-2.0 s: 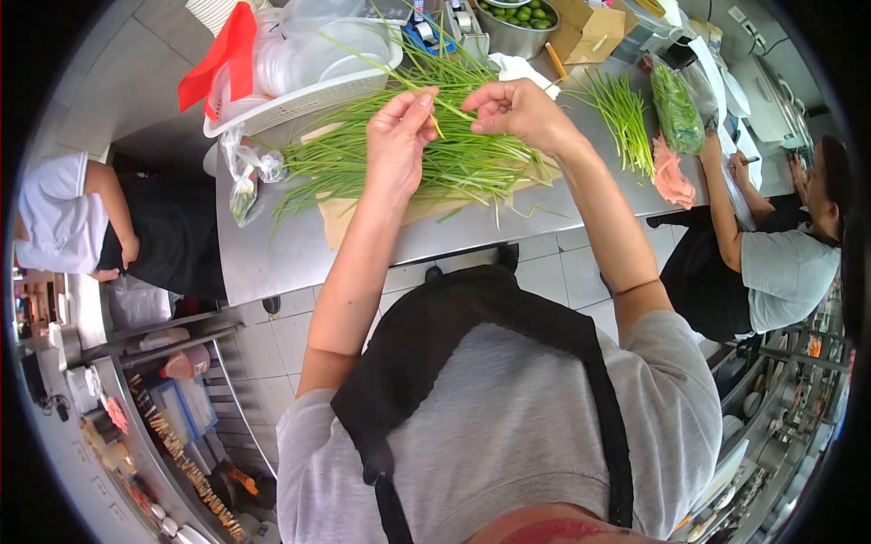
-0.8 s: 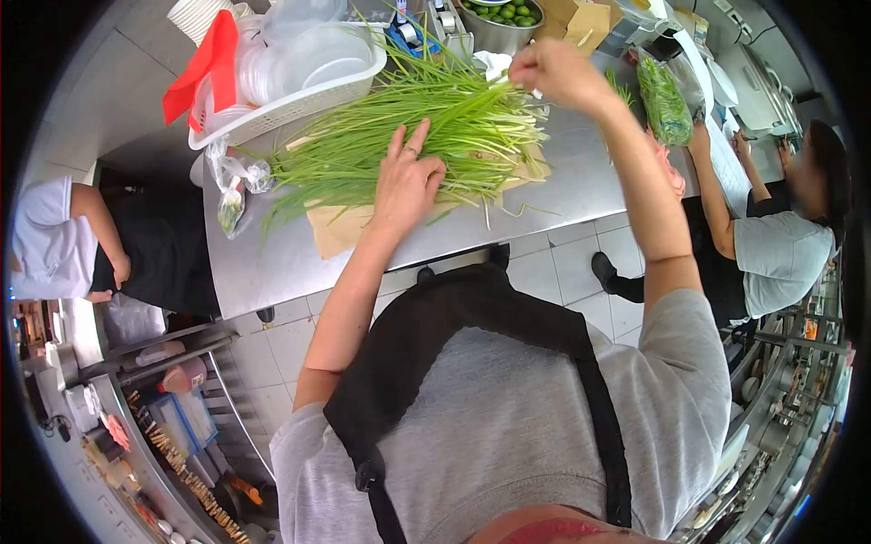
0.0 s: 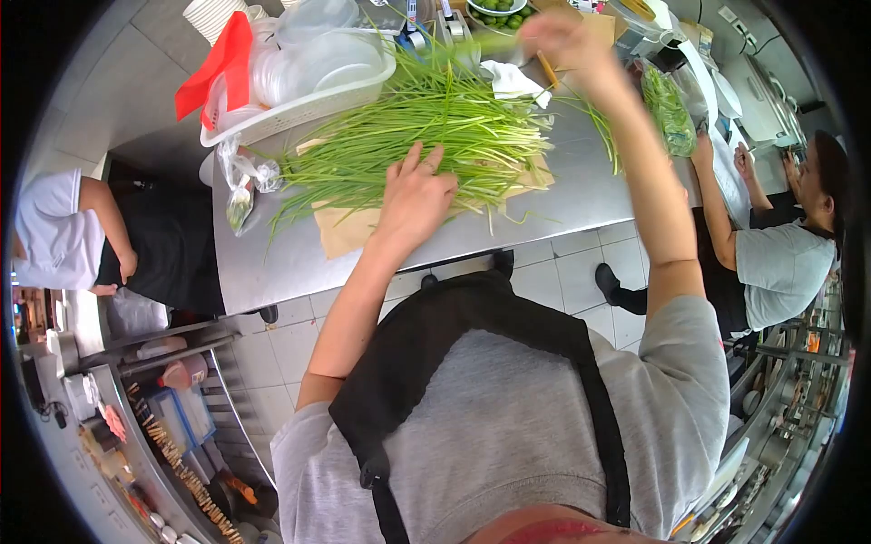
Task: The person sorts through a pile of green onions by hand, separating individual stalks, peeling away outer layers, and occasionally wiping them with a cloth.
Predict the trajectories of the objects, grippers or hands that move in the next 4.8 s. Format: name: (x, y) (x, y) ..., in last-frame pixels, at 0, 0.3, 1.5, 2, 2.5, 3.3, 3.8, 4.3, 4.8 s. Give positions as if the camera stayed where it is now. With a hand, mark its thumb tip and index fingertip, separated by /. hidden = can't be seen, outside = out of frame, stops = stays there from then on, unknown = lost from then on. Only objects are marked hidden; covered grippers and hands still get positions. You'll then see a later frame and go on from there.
first small bunch of green onion stalks: (470, 48) (461, 96) (387, 94) (333, 128) (366, 115) (356, 150) (371, 147) (372, 110) (354, 149)
left hand: (446, 188)/(445, 185) (441, 191)/(443, 182) (400, 109)/(405, 104) (317, 116)/(325, 114) (360, 108)/(369, 109) (362, 133)/(378, 134) (383, 135)/(399, 131) (392, 88)/(406, 83) (356, 126)/(373, 131)
right hand: (530, 38)/(527, 39) (505, 102)/(503, 102) (427, 123)/(428, 121) (454, 115)/(458, 117) (437, 157)/(440, 159) (491, 117)/(481, 120) (523, 70)/(526, 64) (467, 126)/(471, 118) (484, 113)/(478, 115)

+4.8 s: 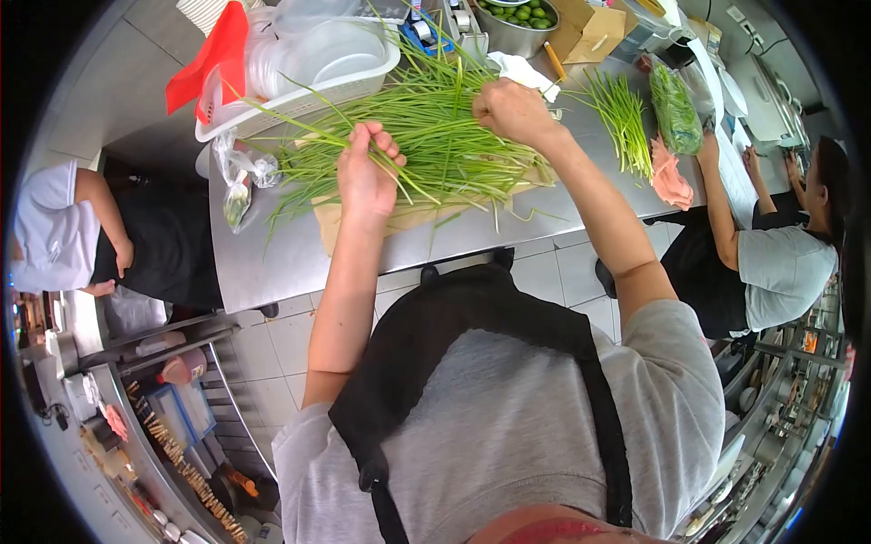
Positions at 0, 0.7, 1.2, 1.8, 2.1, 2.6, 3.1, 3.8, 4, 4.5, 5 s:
first small bunch of green onion stalks: (357, 144) (390, 96) (362, 104) (307, 123) (335, 105) (358, 68) (416, 108) (377, 158) (378, 158) (402, 161) (371, 175)
white cloth: (524, 73) (524, 73) (524, 73) (524, 73) (514, 74) (398, 66) (450, 65) (513, 65) stops
left hand: (359, 120)/(376, 125) (415, 84)/(412, 84) (381, 88)/(378, 90) (306, 104)/(308, 104) (353, 93)/(361, 85) (385, 49)/(391, 46) (438, 111)/(430, 132) (393, 165)/(389, 187) (392, 169)/(390, 191) (420, 180)/(407, 203) (370, 178)/(367, 199)
right hand: (492, 108)/(485, 109) (480, 88)/(481, 84) (461, 114)/(460, 104) (496, 103)/(494, 98) (520, 59)/(527, 51) (417, 87)/(421, 71) (440, 65)/(453, 50) (438, 102)/(412, 92) (428, 107)/(417, 103) (436, 131)/(433, 125) (471, 109)/(474, 104)

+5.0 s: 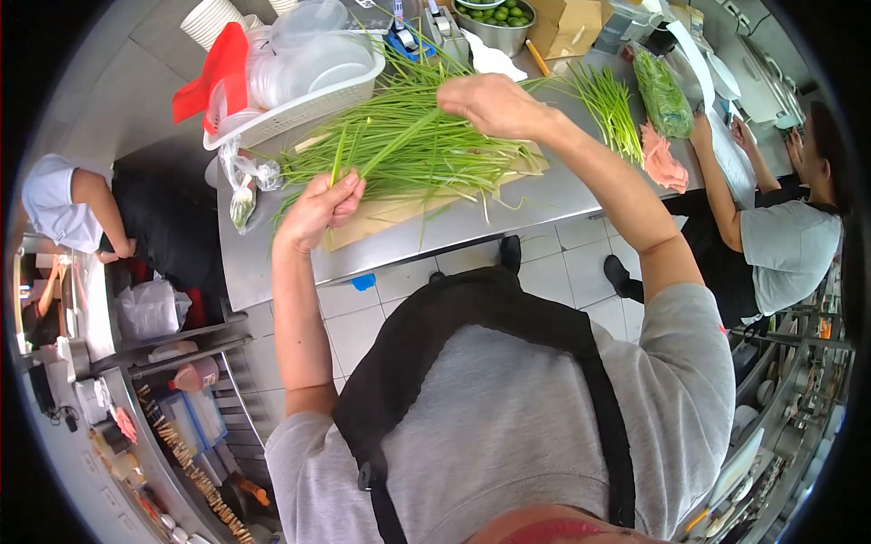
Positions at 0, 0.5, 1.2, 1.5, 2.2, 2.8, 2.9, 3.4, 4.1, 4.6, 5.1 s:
first small bunch of green onion stalks: (357, 166) (364, 111) (497, 110) (619, 98) hidden hidden hidden hidden hidden hidden hidden
second small bunch of green onion stalks: hidden hidden hidden hidden hidden hidden hidden (475, 122) (494, 52) (483, 22) (393, 109)
left hand: (357, 170)/(355, 190) (347, 91)/(362, 85) (494, 175)/(493, 173) (431, 179)/(432, 180) (408, 184)/(406, 166) (443, 171)/(465, 135) (447, 167)/(466, 128) (448, 163)/(457, 122) (448, 164)/(450, 122) (457, 146)/(452, 110) (409, 112)/(410, 108)
right hand: (444, 100)/(448, 96) (457, 77)/(438, 65) (502, 67)/(487, 79) (614, 90)/(634, 94) (501, 143)/(498, 140) (509, 134)/(508, 128) (507, 131)/(508, 123) (514, 132)/(507, 131) (568, 6)/outside (525, 58)/(519, 43) (448, 155)/(442, 141)

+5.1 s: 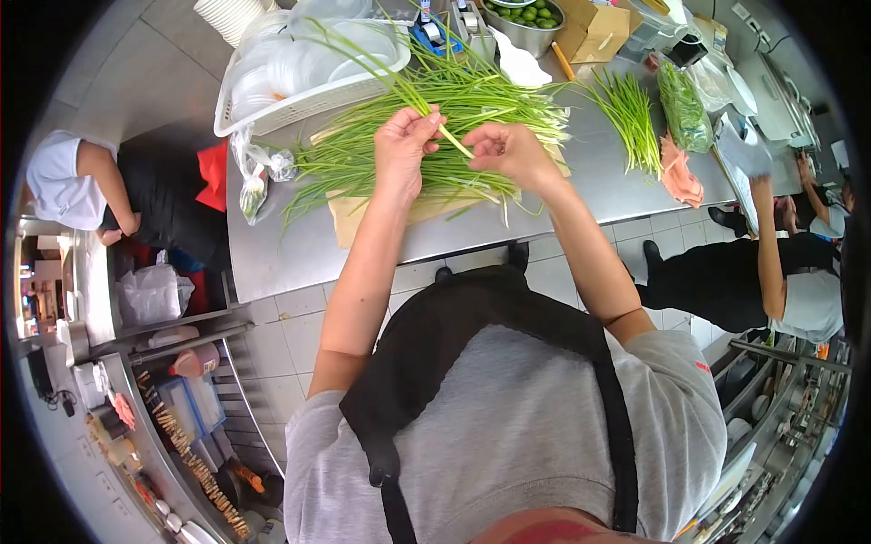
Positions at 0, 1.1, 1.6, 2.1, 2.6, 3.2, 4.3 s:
second small bunch of green onion stalks: (419, 106) (440, 96) (409, 114) (370, 124) (366, 123) (359, 146) (408, 117)
left hand: (437, 111)/(437, 106) (446, 97)/(462, 90) (403, 94)/(420, 90) (366, 113)/(385, 109) (361, 104)/(374, 102) (356, 133)/(367, 133) (407, 107)/(422, 100)
right hand: (474, 157)/(468, 142) (482, 133)/(475, 129) (482, 148)/(485, 147) (535, 61)/(532, 59) (553, 115)/(546, 110) (519, 99)/(516, 97) (466, 167)/(466, 168)

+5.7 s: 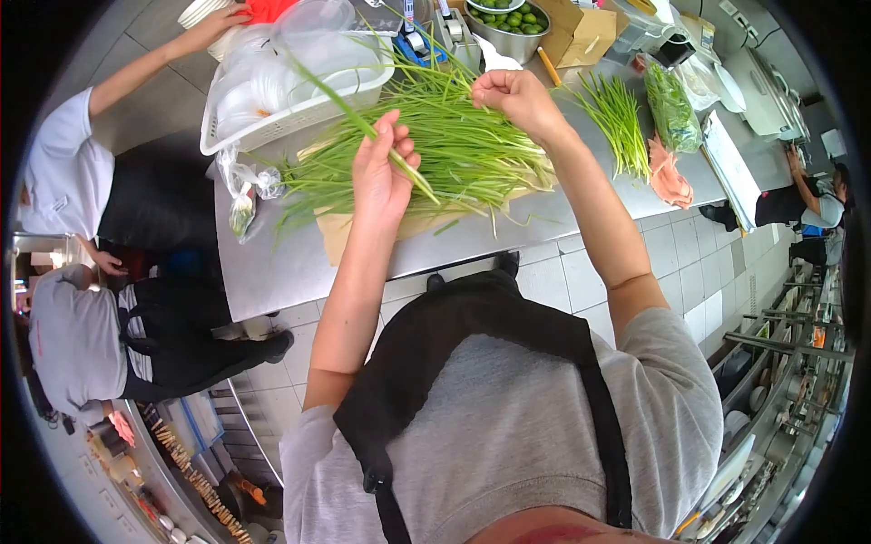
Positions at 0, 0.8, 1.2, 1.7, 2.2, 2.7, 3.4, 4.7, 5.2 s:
second small bunch of green onion stalks: (381, 143) (377, 118) (338, 162) (353, 170) (385, 161) (419, 136) (367, 161) (391, 140) (363, 135)
left hand: (383, 123)/(393, 112) (385, 96)/(394, 88) (327, 134)/(341, 120) (348, 142)/(360, 129) (385, 140)/(398, 129) (429, 114)/(444, 110) (364, 141)/(379, 138) (401, 124)/(403, 121) (368, 112)/(372, 106)
right hand: (476, 90)/(476, 95) (488, 120)/(484, 118) (499, 134)/(486, 131) (505, 160)/(501, 160) (516, 115)/(513, 112) (488, 140)/(487, 141) (515, 127)/(515, 127) (489, 136)/(489, 129) (476, 136)/(475, 128)

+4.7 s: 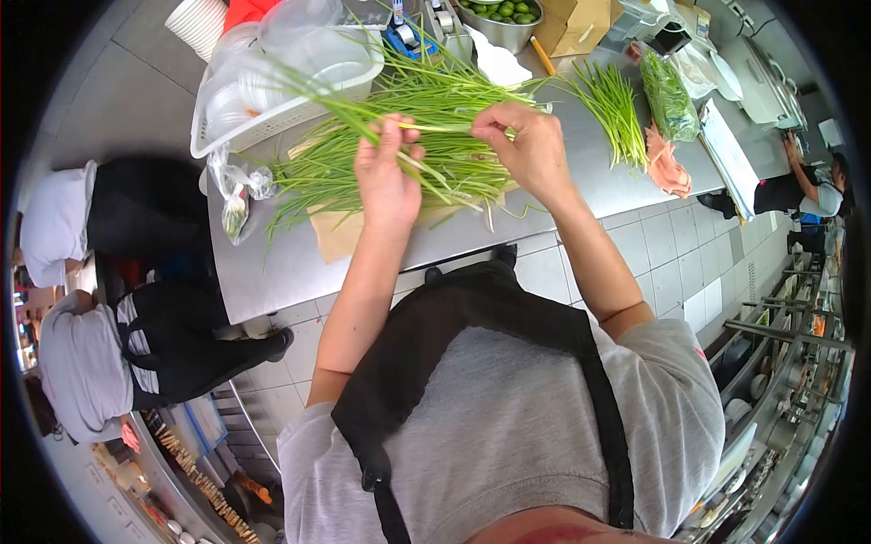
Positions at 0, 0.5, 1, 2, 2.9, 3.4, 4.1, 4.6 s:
second small bunch of green onion stalks: (381, 136) (352, 132) (368, 128) (338, 139) (379, 144) (371, 177) (315, 180) (326, 174)
left hand: (391, 119)/(393, 116) (357, 109)/(361, 102) (382, 117)/(389, 114) (339, 119)/(343, 110) (400, 138)/(408, 136) (371, 161)/(384, 152) (322, 162)/(337, 151) (338, 160)/(350, 151)
right hand: (483, 129)/(482, 122) (469, 130)/(468, 121) (427, 136)/(429, 124) (494, 134)/(476, 119) (433, 85)/(436, 82) (480, 97)/(480, 92) (513, 139)/(496, 141) (513, 120)/(511, 119)

